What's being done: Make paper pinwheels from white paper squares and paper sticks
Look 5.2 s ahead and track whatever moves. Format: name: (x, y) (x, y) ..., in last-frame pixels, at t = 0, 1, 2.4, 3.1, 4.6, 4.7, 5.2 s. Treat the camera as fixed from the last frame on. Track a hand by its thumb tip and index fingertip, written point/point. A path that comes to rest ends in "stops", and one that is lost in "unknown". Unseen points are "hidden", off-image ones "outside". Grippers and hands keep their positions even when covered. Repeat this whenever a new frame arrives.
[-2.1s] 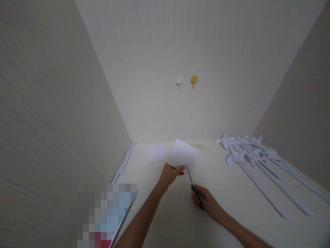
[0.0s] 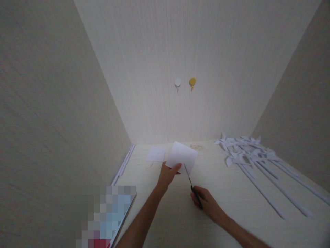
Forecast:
white paper square: (182, 158) (185, 160) (184, 159) (185, 160) (190, 176) (189, 174) (172, 151)
black-handled scissors: (192, 187) (192, 187) (192, 187) (195, 188) (198, 193) (198, 192) (191, 186)
left hand: (182, 164)/(180, 163) (183, 167)/(182, 167) (183, 167)/(181, 165) (178, 163)/(173, 166) (186, 184)/(188, 172) (187, 182)/(187, 174) (175, 158)/(173, 154)

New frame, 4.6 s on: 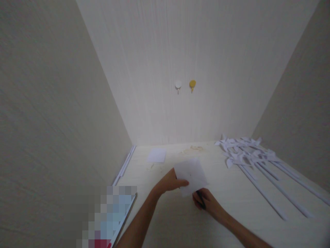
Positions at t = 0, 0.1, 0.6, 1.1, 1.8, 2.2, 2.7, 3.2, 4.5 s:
white paper square: (191, 176) (190, 174) (173, 152) (175, 153) stops
black-handled scissors: (199, 194) (199, 193) (192, 186) (191, 188) stops
left hand: (187, 184)/(188, 173) (188, 182)/(188, 174) (176, 158)/(174, 155) (179, 160)/(177, 157) stops

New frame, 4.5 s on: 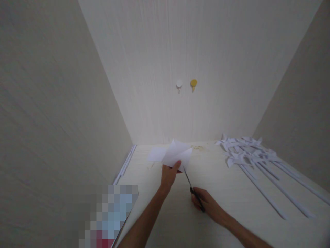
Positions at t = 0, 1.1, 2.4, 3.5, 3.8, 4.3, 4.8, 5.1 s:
white paper square: (177, 154) (177, 154) (177, 154) (178, 153) (178, 154) (180, 155) (183, 157) (184, 158)
left hand: (180, 161)/(178, 156) (181, 161)/(178, 157) (180, 160)/(178, 156) (182, 163)/(180, 161) (181, 163)/(181, 162) (183, 165)/(182, 164) (185, 167)/(185, 166) (186, 169)/(186, 168)

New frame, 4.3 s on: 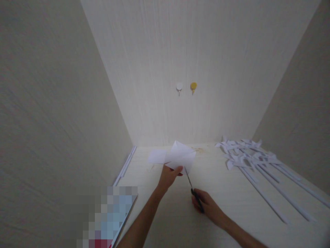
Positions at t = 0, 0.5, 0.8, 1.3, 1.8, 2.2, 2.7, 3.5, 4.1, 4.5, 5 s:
left hand: (183, 167)/(182, 166) (185, 169)/(185, 168) (186, 171)/(186, 170) (186, 172)/(187, 171) (186, 172)/(186, 170) (186, 172)/(186, 170) (186, 171)/(186, 170) (187, 173)/(187, 170) (186, 173)/(187, 170) (186, 173)/(186, 171) (180, 166)/(179, 162)

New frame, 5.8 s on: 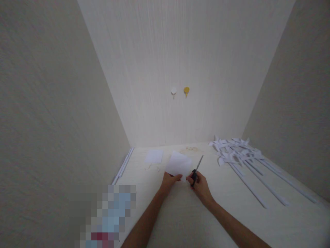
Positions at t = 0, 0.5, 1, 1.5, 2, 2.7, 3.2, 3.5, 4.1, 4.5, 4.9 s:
left hand: (183, 175)/(181, 171) (183, 176)/(183, 180) (184, 177)/(184, 180) (183, 178)/(183, 184) (181, 176)/(181, 180) (183, 177)/(182, 183) stops
right hand: (187, 177)/(190, 178) (186, 178)/(190, 178) (186, 177)/(190, 177) (186, 177)/(189, 178) (185, 183)/(189, 180) (185, 180)/(189, 179) stops

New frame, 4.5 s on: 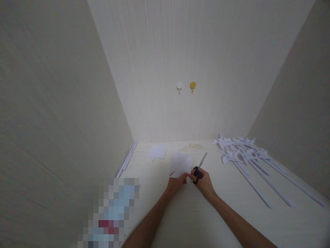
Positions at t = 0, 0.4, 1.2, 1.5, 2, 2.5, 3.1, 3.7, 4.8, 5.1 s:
white paper square: (181, 165) (181, 166) (182, 164) (182, 164) (182, 165) (182, 165) (182, 165) (180, 163) (162, 160) (162, 161)
black-handled scissors: (199, 169) (198, 169) (198, 169) (198, 168) (198, 168) (197, 169) (198, 169) (199, 168) (187, 179) (187, 179)
left hand: (185, 173)/(186, 180) (185, 173)/(186, 181) (186, 172)/(184, 176) (186, 172)/(185, 177) (186, 172)/(185, 175) (187, 172)/(185, 173) (186, 172)/(186, 174) (185, 171)/(184, 175) (171, 162)/(171, 162) (171, 163)/(170, 162)
right hand: (188, 174)/(192, 174) (188, 175)/(193, 175) (187, 175)/(193, 175) (187, 175)/(193, 176) (187, 174)/(193, 175) (187, 175)/(193, 176) (187, 175)/(194, 176) (188, 174)/(192, 175) (185, 183)/(191, 192) (185, 183)/(191, 192)

